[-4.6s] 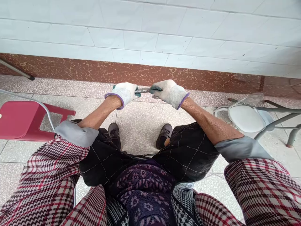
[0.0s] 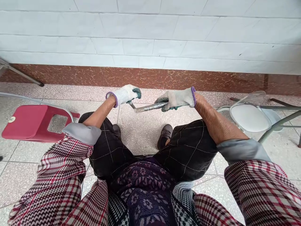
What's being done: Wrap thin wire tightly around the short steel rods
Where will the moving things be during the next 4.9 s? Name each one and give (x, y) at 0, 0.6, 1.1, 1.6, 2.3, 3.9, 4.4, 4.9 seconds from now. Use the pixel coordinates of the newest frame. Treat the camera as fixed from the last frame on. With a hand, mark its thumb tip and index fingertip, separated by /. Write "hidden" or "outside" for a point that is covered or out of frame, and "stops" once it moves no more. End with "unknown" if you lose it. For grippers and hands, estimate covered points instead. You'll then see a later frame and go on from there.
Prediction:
thick rod wrapped in silver wire: (154, 106) (153, 82) (154, 100) (151, 85) (151, 82) (149, 86) (156, 92) (157, 82)
short slim steel rod: hidden (135, 111) (124, 104) (138, 115) (143, 113) hidden (137, 114) (142, 108)
right hand: (160, 109)/(158, 106) (159, 90)/(157, 86) (161, 108)/(158, 103) (158, 91)/(155, 88) (156, 96)/(152, 91) (149, 97)/(149, 93) (161, 95)/(158, 95) (157, 94)/(153, 90)

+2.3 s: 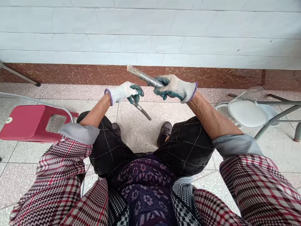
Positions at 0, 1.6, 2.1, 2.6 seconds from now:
thick rod wrapped in silver wire: (150, 80) (148, 84) (155, 90) (156, 79)
short slim steel rod: (142, 110) hidden (136, 112) (141, 106)
right hand: (155, 94)/(151, 89) (147, 94)/(147, 91) (160, 93)/(157, 92) (155, 91)/(151, 88)

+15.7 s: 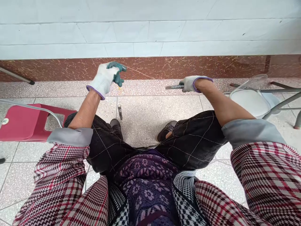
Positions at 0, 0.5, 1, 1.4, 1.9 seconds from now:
thick rod wrapped in silver wire: (179, 87) (176, 82) (170, 70) (162, 72) (158, 70)
short slim steel rod: (120, 112) (121, 100) (122, 106) (122, 114) (119, 117)
thin wire strand: (142, 73) (128, 69) hidden hidden hidden
left hand: (122, 69)/(127, 69) (107, 59)/(110, 59) unknown

